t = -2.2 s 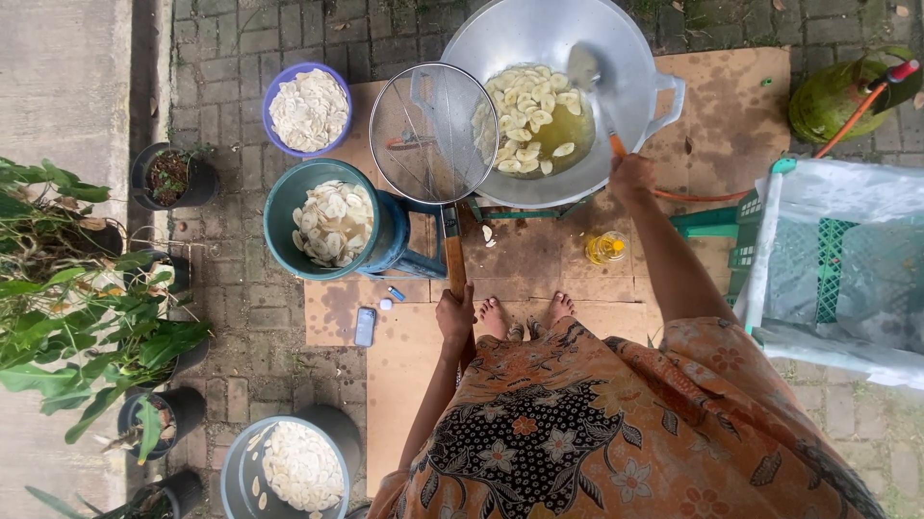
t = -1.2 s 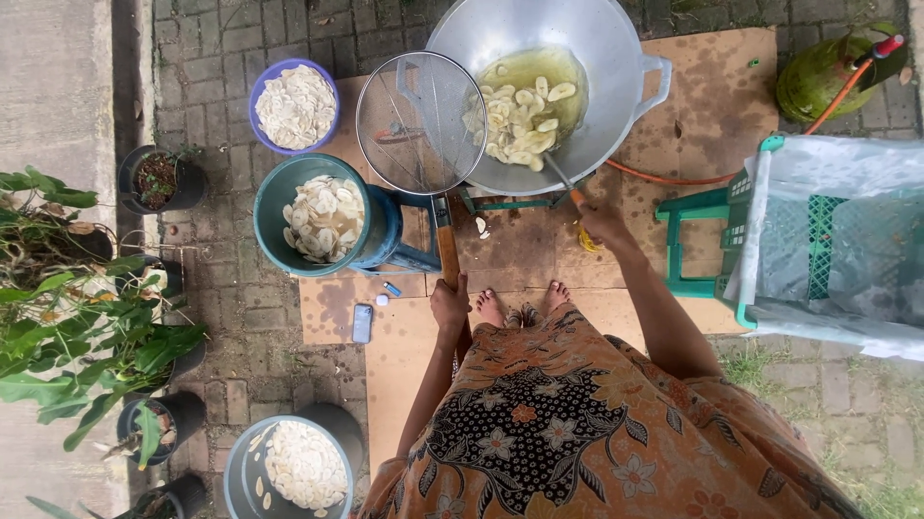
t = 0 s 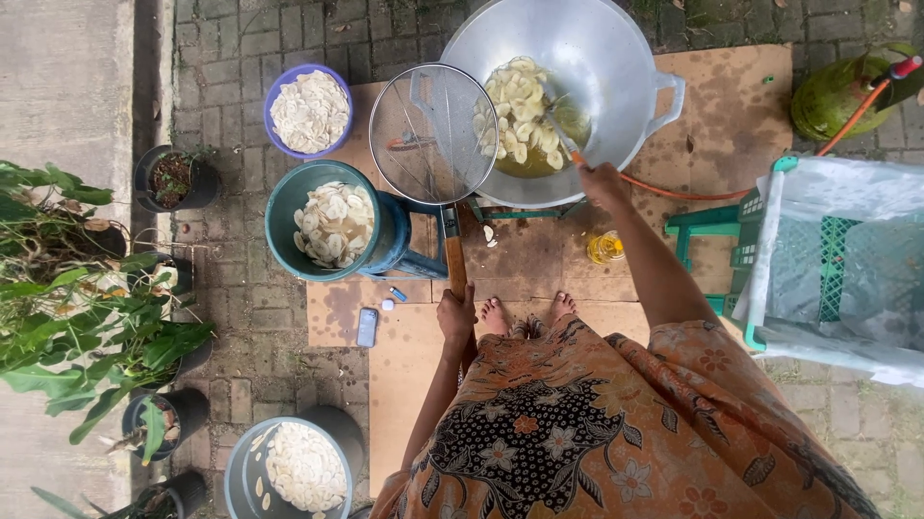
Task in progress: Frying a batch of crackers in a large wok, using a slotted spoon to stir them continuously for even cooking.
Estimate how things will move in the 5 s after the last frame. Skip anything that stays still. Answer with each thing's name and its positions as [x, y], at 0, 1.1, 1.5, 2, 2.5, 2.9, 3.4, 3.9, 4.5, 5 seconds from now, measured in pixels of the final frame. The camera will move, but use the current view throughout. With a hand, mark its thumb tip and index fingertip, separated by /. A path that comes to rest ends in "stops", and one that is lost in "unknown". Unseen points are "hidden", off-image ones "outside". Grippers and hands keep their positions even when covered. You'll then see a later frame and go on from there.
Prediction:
metal spatula with orange handle: [562, 137] [561, 165] [548, 177] [605, 136] [585, 141] [580, 160] [596, 139] [577, 120] [602, 115] [571, 167]
right hand: [579, 162]/[590, 180] [587, 213]/[603, 227] [562, 218]/[575, 236] [616, 194]/[630, 208] [597, 192]/[613, 203] [595, 211]/[610, 224] [611, 196]/[626, 211] [601, 152]/[610, 165] [622, 167]/[641, 182] [601, 209]/[620, 218]

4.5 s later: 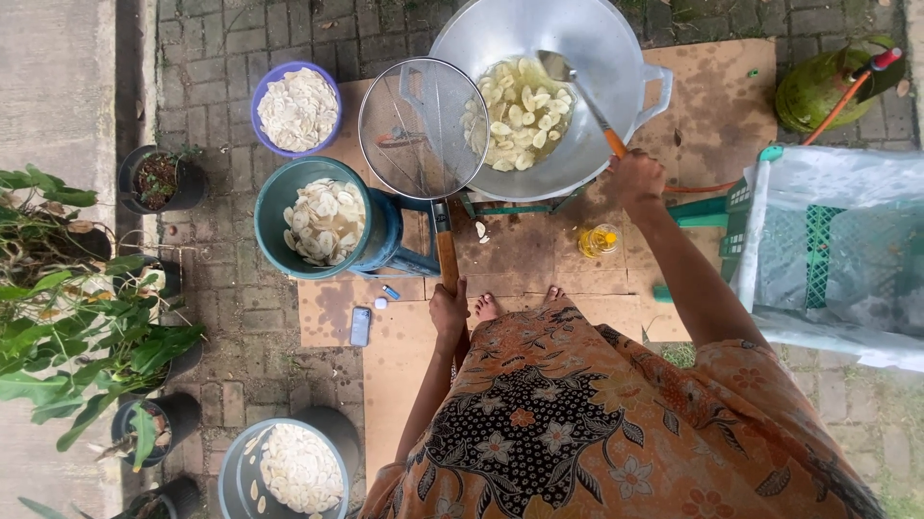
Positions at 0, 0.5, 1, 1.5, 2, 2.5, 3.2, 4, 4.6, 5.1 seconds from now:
metal spatula with orange handle: [591, 107] [560, 159] [584, 165] [520, 175] [584, 138] [552, 117] [569, 152] [544, 164] [590, 116] [564, 117]
right hand: [611, 158]/[630, 173] [591, 200]/[610, 209] [598, 210]/[614, 221] [549, 231]/[568, 244] [600, 196]/[619, 213] [570, 150]/[582, 161] [589, 195]/[606, 208] [568, 207]/[586, 219] [601, 160]/[615, 174] [583, 169]/[603, 177]

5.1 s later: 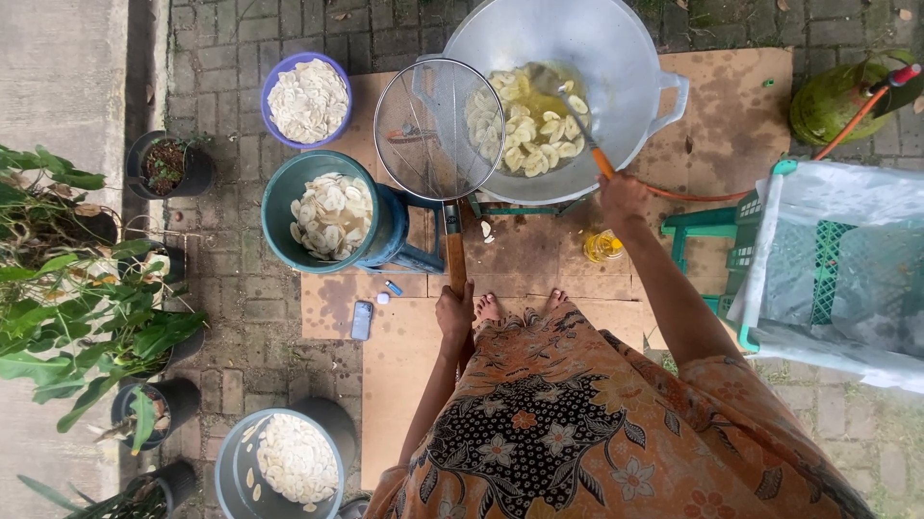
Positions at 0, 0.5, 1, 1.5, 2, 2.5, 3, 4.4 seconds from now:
metal spatula with orange handle: [579, 124] [571, 174] [532, 184] [558, 147] [583, 135] [599, 154] [602, 172] [611, 158]
right hand: [596, 177]/[615, 186] [597, 211]/[605, 236] [568, 240]/[589, 248] [581, 188]/[599, 199] [600, 180]/[616, 192] [620, 203]/[639, 216] [612, 243]/[628, 259] [617, 230]/[610, 230]

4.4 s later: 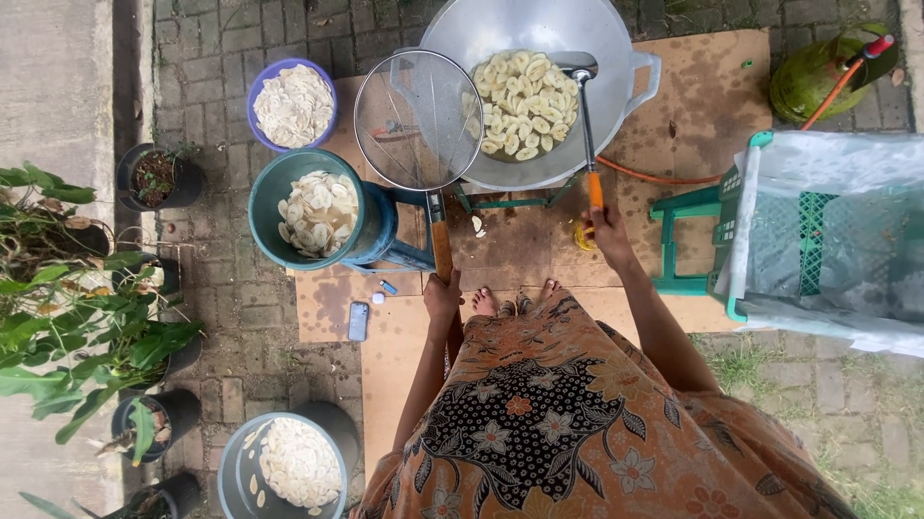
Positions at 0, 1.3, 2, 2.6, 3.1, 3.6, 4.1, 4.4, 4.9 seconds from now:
round mesh strainer with wooden handle: [422, 143] [422, 143] [422, 141] [419, 142] [421, 142] [410, 143] [346, 132] [346, 123] [355, 120]
metal spatula with orange handle: [588, 133] [557, 160] [539, 158] [567, 160] [565, 168] [570, 166] [563, 168] [537, 172] [524, 156]
left hand: [459, 269]/[449, 282] [458, 267]/[448, 282] [459, 267]/[449, 282] [457, 267]/[448, 282] [458, 268]/[448, 282] [453, 273]/[445, 287] [428, 274]/[423, 290] [431, 271]/[426, 287] [432, 262]/[427, 279]
right hand: [598, 203]/[592, 205] [582, 222]/[597, 222] [568, 214]/[591, 221] [595, 231]/[608, 234] [592, 241]/[603, 243] [594, 241]/[605, 243] [577, 232]/[594, 243] [559, 232]/[576, 240] [537, 209]/[553, 225]

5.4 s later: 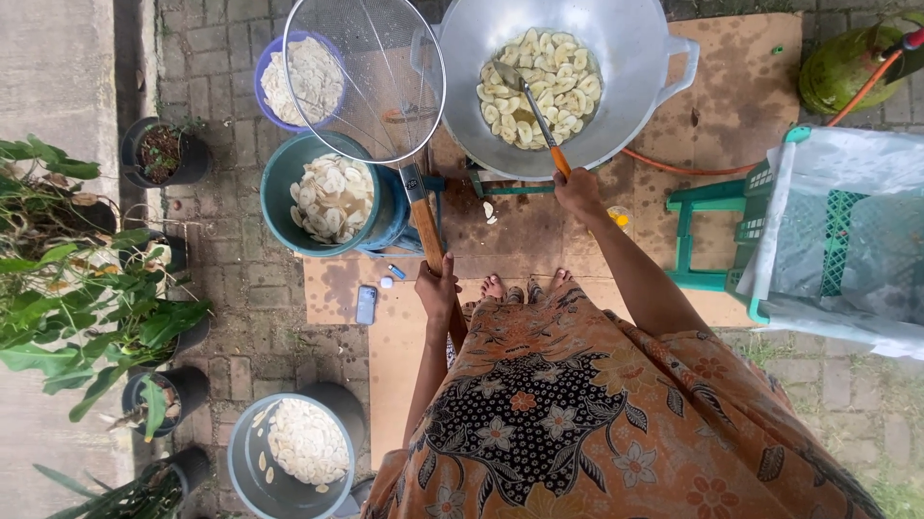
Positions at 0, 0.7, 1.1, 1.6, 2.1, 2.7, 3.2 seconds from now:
round mesh strainer with wooden handle: [374, 104] [411, 119] [417, 131] [419, 130] [416, 127] [421, 130] [430, 137]
metal spatula with orange handle: [539, 118] [572, 140] [574, 140] [581, 119] [554, 93] [608, 145] [590, 170]
left hand: [448, 255]/[443, 272] [459, 255]/[452, 271] [465, 257]/[457, 273] [466, 258]/[458, 274] [468, 256]/[459, 274] [469, 258]/[461, 273] [475, 262]/[464, 276]
right hand: [552, 173]/[567, 186] [585, 199]/[599, 215] [579, 202]/[594, 219] [586, 182]/[603, 199] [566, 150]/[582, 161] [610, 208]/[623, 226] [600, 233]/[614, 251]

